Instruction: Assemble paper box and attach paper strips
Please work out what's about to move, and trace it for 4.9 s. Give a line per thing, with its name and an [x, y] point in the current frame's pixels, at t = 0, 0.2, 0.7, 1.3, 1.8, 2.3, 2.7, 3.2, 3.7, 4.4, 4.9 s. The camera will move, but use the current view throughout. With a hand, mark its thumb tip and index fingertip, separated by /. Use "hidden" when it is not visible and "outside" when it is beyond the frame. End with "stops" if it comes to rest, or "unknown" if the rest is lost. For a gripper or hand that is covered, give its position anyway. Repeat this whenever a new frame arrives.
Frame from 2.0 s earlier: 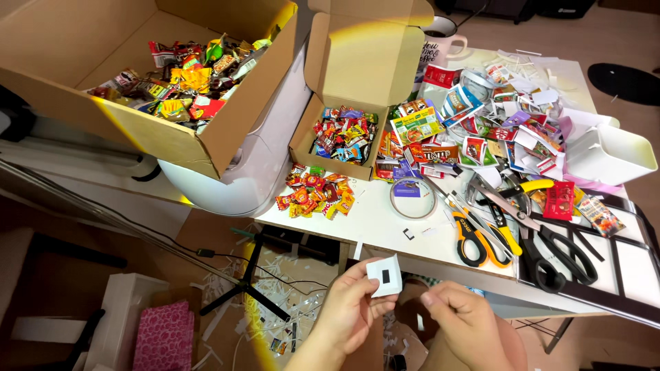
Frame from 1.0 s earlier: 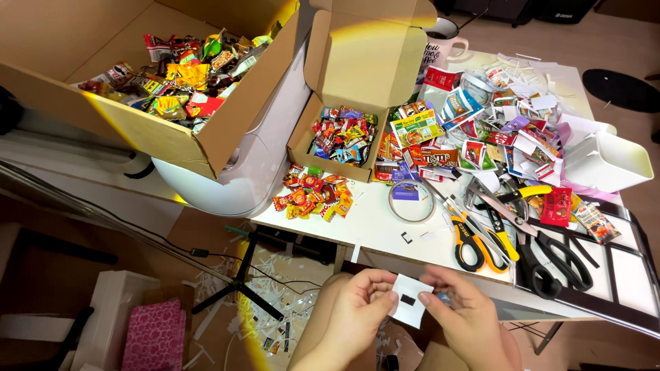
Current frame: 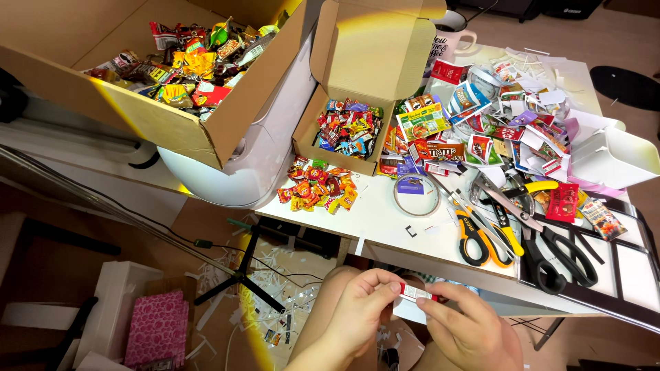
small red and white printed paper wrapper: [414, 303] [413, 302] [414, 300] [421, 290] [402, 262] [407, 265] [402, 258] [408, 259] [412, 265] [399, 275] [396, 271]
left hand: [399, 285]/[401, 286] [402, 286]/[401, 288] [404, 293]/[403, 286] [404, 288]/[402, 292] [391, 272]/[390, 276] [394, 270]/[392, 273] [390, 270]/[391, 277] [394, 273]/[395, 277] [396, 277]/[397, 282] [380, 267]/[382, 279] [377, 264]/[379, 272]
right hand: [431, 309]/[420, 302] [432, 305]/[418, 300] [430, 304]/[419, 301] [430, 279]/[429, 269] [404, 267]/[404, 255] [403, 269]/[394, 264] [410, 263]/[407, 263] [407, 274]/[403, 273] [411, 280]/[408, 283] [431, 282]/[431, 261] [411, 287]/[416, 271]

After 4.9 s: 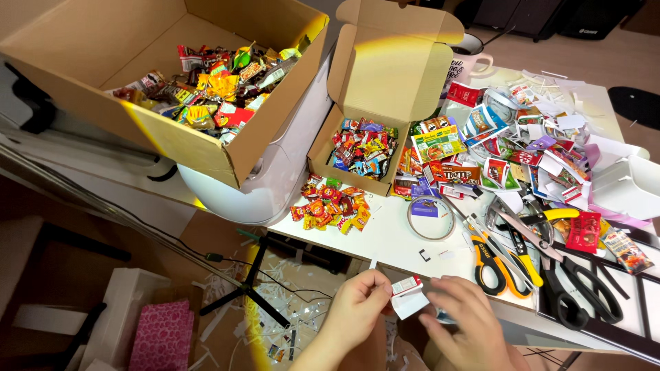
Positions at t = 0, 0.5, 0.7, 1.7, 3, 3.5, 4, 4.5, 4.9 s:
small red and white printed paper wrapper: [408, 297] [412, 310] [412, 312] [411, 310] [411, 307] [416, 313] [418, 313] [415, 310] [418, 315]
left hand: [389, 289]/[390, 297] [407, 300]/[405, 305] [406, 300]/[405, 308] [409, 323]/[406, 313] [408, 314]/[407, 300] [413, 321]/[418, 305] [417, 321]/[418, 310] [417, 320]/[408, 307] [412, 308]/[405, 319]
right hand: [424, 315]/[429, 299] [418, 323]/[416, 318] [421, 320]/[418, 317] [419, 315]/[417, 314] [434, 319]/[426, 315] [428, 320]/[430, 312] [429, 323]/[432, 316] [422, 330]/[425, 313] [417, 329]/[418, 312]

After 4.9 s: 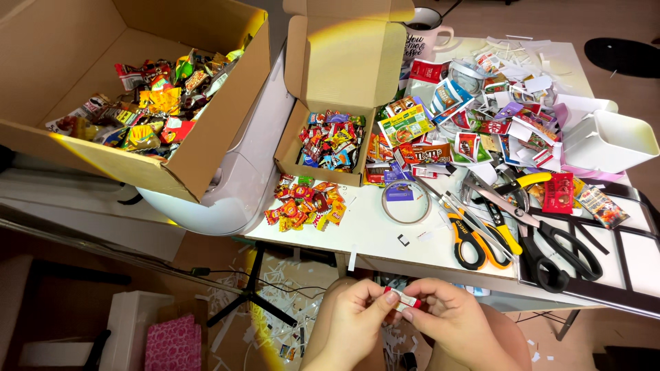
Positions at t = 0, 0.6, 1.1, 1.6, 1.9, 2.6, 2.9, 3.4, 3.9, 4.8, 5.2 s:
small red and white printed paper wrapper: [402, 300] [403, 299] [403, 300] [394, 288] [396, 289] [394, 287] [399, 288] [401, 285] [394, 287] [401, 291] [412, 294]
left hand: [395, 294]/[390, 306] [390, 296]/[387, 301] [388, 288]/[385, 295] [382, 280]/[382, 272] [386, 281]/[386, 276] [386, 279]/[381, 272] [395, 283]/[388, 274] [387, 287]/[387, 289] [397, 290]/[401, 278] [399, 292]/[397, 285] [399, 296]/[399, 290]
right hand: [403, 314]/[402, 296] [411, 305]/[410, 292] [409, 307]/[409, 291] [401, 301]/[402, 289] [400, 297]/[405, 293] [400, 300]/[401, 292] [402, 294]/[401, 293] [408, 293]/[398, 290] [409, 297]/[395, 289] [400, 313]/[394, 290] [414, 301]/[402, 293]

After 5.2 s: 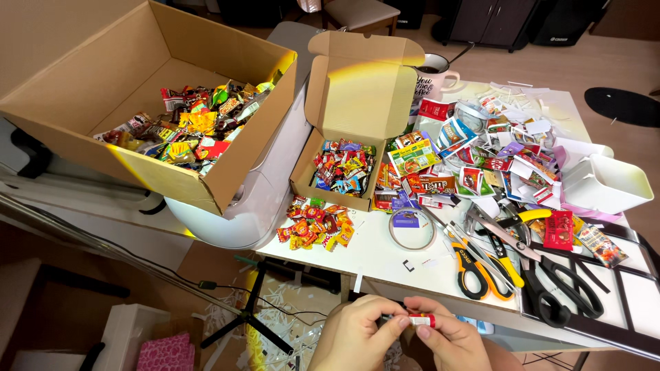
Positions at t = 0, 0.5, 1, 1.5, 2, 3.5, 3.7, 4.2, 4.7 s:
small red and white printed paper wrapper: [417, 321] [403, 313] [397, 316] [375, 316] [377, 321] stops
left hand: [404, 320]/[405, 314] [402, 321]/[403, 305] [396, 317]/[401, 315] [377, 308]/[380, 294] [387, 299]/[388, 300] [397, 315]/[399, 317] [396, 318]/[398, 319] [392, 311]/[392, 311] [394, 307]/[394, 305]
right hand: [418, 329]/[407, 320] [412, 334]/[399, 310] [401, 330]/[399, 322] [400, 320]/[406, 305] [415, 294]/[407, 292] [409, 318]/[407, 315] [408, 321]/[406, 314] [428, 318]/[418, 320] [414, 316]/[413, 318]

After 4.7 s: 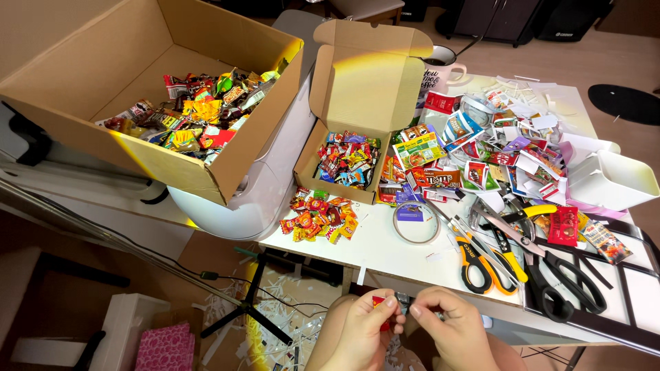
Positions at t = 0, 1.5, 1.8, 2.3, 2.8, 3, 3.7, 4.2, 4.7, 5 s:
small red and white printed paper wrapper: [382, 311] [388, 299] [391, 300] [394, 301] [395, 302] [394, 302] [393, 299] [412, 300] [414, 309] [408, 312]
left hand: [395, 298]/[395, 297] [383, 299]/[388, 278] [388, 297]/[389, 283] [388, 300]/[391, 284] [389, 301]/[391, 286] [389, 303]/[392, 287] [388, 300]/[389, 287] [395, 302]/[397, 298] [399, 312]/[398, 308] [393, 315]/[392, 310]
right hand: [414, 307]/[414, 309] [408, 311]/[406, 310] [402, 309]/[402, 308] [405, 321]/[400, 311] [406, 317]/[400, 312] [405, 317]/[400, 314] [403, 317]/[401, 305] [407, 312]/[399, 305] [407, 319]/[406, 315] [402, 322]/[404, 318]

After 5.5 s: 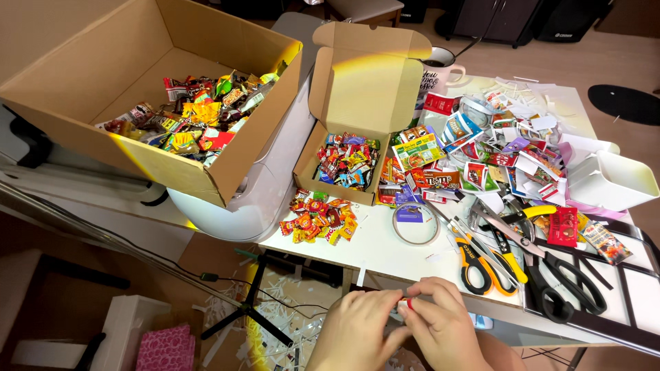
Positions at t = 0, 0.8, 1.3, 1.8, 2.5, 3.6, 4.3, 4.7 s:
small red and white printed paper wrapper: [406, 305] [393, 309] [400, 309] [400, 308] [403, 311] [409, 313] [407, 310] [411, 314]
long metal tweezers: [487, 253] [459, 224] [493, 305] [452, 343] [434, 350] [441, 345] stops
left hand: [401, 318]/[397, 298] [395, 322]/[398, 303] [402, 324]/[398, 303] [406, 321]/[399, 301] [409, 322]/[404, 301] [414, 328]/[409, 304] stops
right hand: [404, 310]/[405, 311] [478, 244]/[474, 235] [474, 315]/[459, 291] [433, 331]/[438, 323] [424, 338]/[426, 334] [431, 336]/[429, 332] [429, 338]/[431, 329] [438, 342]/[433, 326]

